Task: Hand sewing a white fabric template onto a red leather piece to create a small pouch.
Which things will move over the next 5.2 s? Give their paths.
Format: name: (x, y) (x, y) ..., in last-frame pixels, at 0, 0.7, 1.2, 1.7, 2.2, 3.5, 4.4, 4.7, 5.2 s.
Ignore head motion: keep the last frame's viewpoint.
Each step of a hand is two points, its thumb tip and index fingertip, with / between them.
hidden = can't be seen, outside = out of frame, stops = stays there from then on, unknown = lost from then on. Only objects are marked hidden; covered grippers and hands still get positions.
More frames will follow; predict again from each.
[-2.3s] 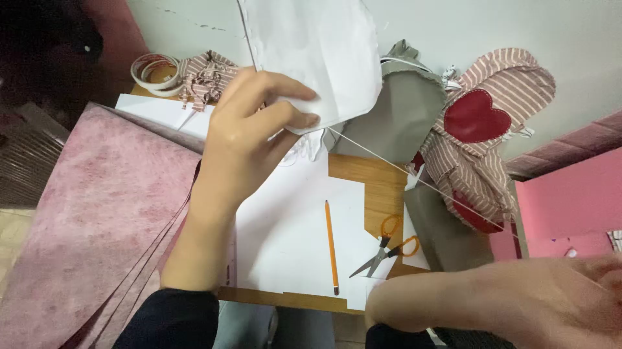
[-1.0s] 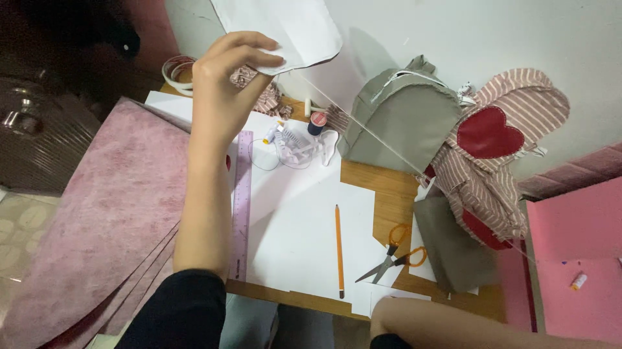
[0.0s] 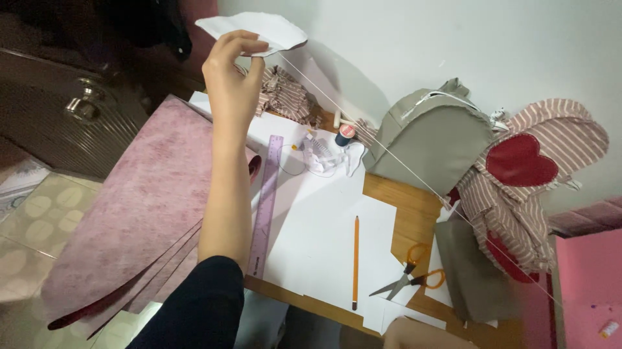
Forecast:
red leather piece with white template: (255, 32) (356, 160) (365, 178) (435, 120) (437, 114) (446, 104) (461, 119) (463, 132) (465, 153)
sewing needle with white thread: hidden hidden (384, 204) (434, 211) (434, 224) (403, 203) (411, 204) stops
left hand: (253, 59)/(268, 53) (335, 128)/(332, 120) (365, 156)/(366, 146) (372, 183)/(345, 67) (380, 163)/(390, 147) (382, 168)/(370, 182) (388, 170)/(370, 188) (390, 173)/(371, 189) (392, 173)/(382, 187)

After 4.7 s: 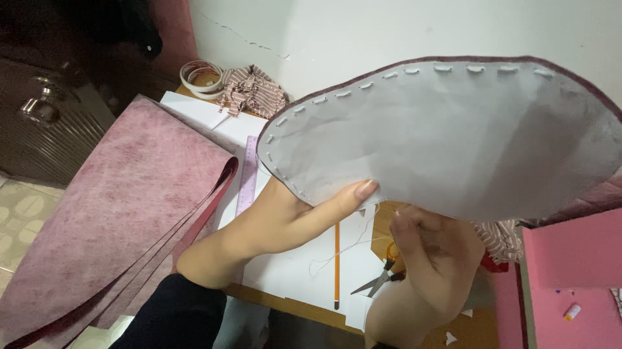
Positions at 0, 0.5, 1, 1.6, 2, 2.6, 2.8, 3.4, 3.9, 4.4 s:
red leather piece with white template: (442, 138) (444, 158) (426, 194) (419, 196) (399, 197) (391, 187) (390, 197) (414, 177) (387, 100) (410, 127)
sewing needle with white thread: (394, 207) (393, 203) (388, 198) (386, 200) (384, 203) (382, 205) (380, 203) (374, 199) (382, 207) (379, 199)
left hand: (372, 179)/(354, 196) (374, 179)/(364, 193) (358, 180)/(357, 192) (357, 180)/(372, 179) (359, 178)/(390, 176) (355, 175)/(357, 177) (358, 181)/(365, 194) (354, 173)/(362, 173) (326, 143)/(319, 172) (338, 166)/(343, 171)
right hand: (402, 212)/(408, 247) (400, 207)/(413, 247) (395, 205)/(425, 182) (391, 204)/(446, 155) (393, 206)/(441, 168) (390, 212)/(436, 173) (389, 211)/(434, 174) (385, 199)/(418, 192) (382, 219)/(391, 204) (395, 204)/(384, 202)

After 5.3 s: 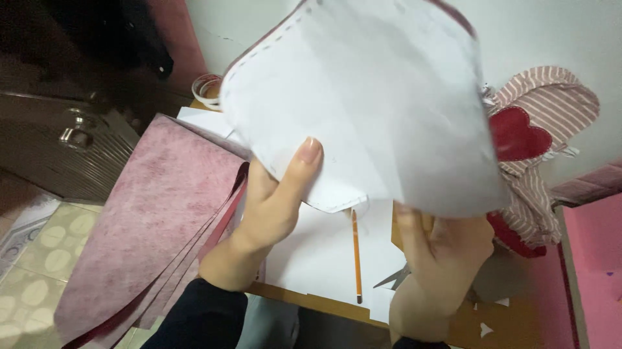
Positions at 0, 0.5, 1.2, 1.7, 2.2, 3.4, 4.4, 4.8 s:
red leather piece with white template: (364, 107) (406, 121) (412, 97) (417, 105) (498, 101) (490, 135) outside outside
sewing needle with white thread: (369, 211) (367, 221) (391, 198) (390, 197) (407, 192) (407, 190) hidden hidden
left hand: (316, 146)/(314, 165) (338, 149)/(355, 131) (370, 169)/(383, 180) (366, 163)/(361, 190) (394, 193)/(385, 197) (396, 191)/(376, 201) (227, 330)/(211, 322) (292, 279)/(281, 290)
right hand: (406, 204)/(419, 193) (377, 206)/(383, 204) (404, 189)/(397, 196) (405, 186)/(395, 186) (449, 169)/(417, 204) (433, 181)/(396, 226) (607, 166)/(520, 191) (562, 158)/(490, 187)

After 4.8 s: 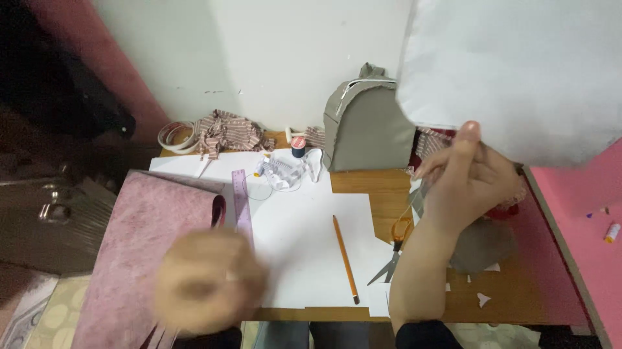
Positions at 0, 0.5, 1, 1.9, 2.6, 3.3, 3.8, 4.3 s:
red leather piece with white template: (515, 78) (375, 130) (314, 123) (337, 132) (309, 103) (289, 151) (276, 160) (251, 159)
sewing needle with white thread: hidden (312, 193) hidden hidden hidden (335, 183) (365, 169) (414, 158)
left hand: (247, 292)/(247, 307) (304, 191)/(290, 178) (267, 175)/(271, 155) (272, 180)/(278, 203) (260, 150)/(276, 164) (276, 163)/(286, 172) (258, 157)/(264, 167) (237, 155)/(238, 150)
right hand: (472, 127)/(427, 166) (360, 171)/(370, 210) (351, 209)/(344, 211) (327, 195)/(351, 185) (328, 181)/(342, 160) (339, 185)/(338, 183) (369, 170)/(369, 171) (419, 161)/(418, 157)

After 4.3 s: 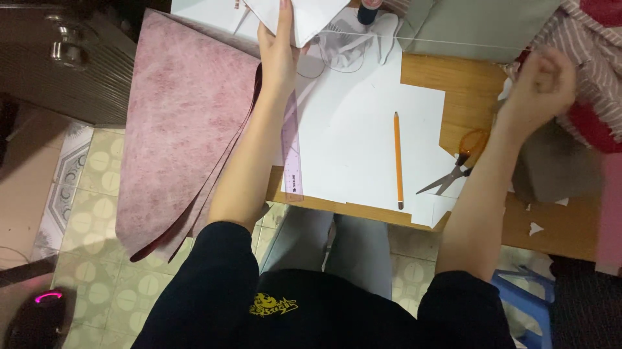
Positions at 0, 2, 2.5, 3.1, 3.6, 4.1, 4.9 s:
red leather piece with white template: (301, 15) (300, 12) (308, 6) (351, 15) (361, 31) (365, 37) (355, 42)
sewing needle with white thread: (533, 50) hidden hidden (412, 49) (392, 61) stops
left hand: (285, 4)/outside (282, 2)/outside outside (332, 19)/(333, 36) (358, 43)/(352, 33) (364, 48)/(361, 39) (369, 52)/(365, 41)

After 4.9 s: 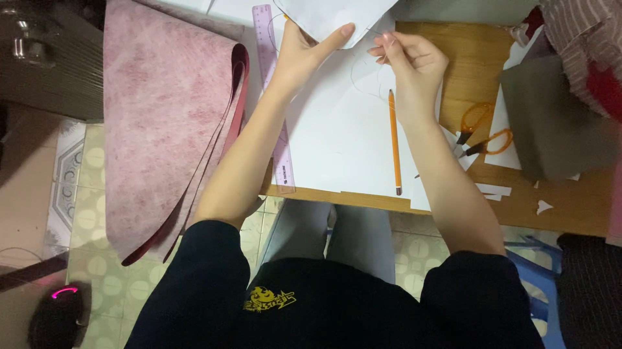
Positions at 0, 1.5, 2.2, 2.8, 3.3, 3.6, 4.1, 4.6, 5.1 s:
red leather piece with white template: (335, 15) (342, 12) (324, 7) (370, 14) (373, 16) (373, 15) (385, 1) (380, 3) (366, 12)
sewing needle with white thread: (377, 34) (393, 25) (399, 22) (431, 10) (426, 7) (427, 8) (429, 5) (421, 10) (411, 15)
left hand: (352, 26)/(346, 13) (346, 22)/(345, 23) (335, 14)/outside (349, 33)/(345, 30) (353, 40)/(341, 30) (352, 40)/(343, 34) (327, 7)/(331, 18) (317, 2)/(321, 9) outside/(304, 26)
right hand: (387, 36)/(384, 37) (393, 35)/(390, 41) (404, 31)/(401, 35) (431, 20)/(428, 17) (431, 18)/(426, 18) (432, 17)/(424, 21) (432, 16)/(427, 17) (427, 19)/(424, 20) (418, 22)/(413, 26)

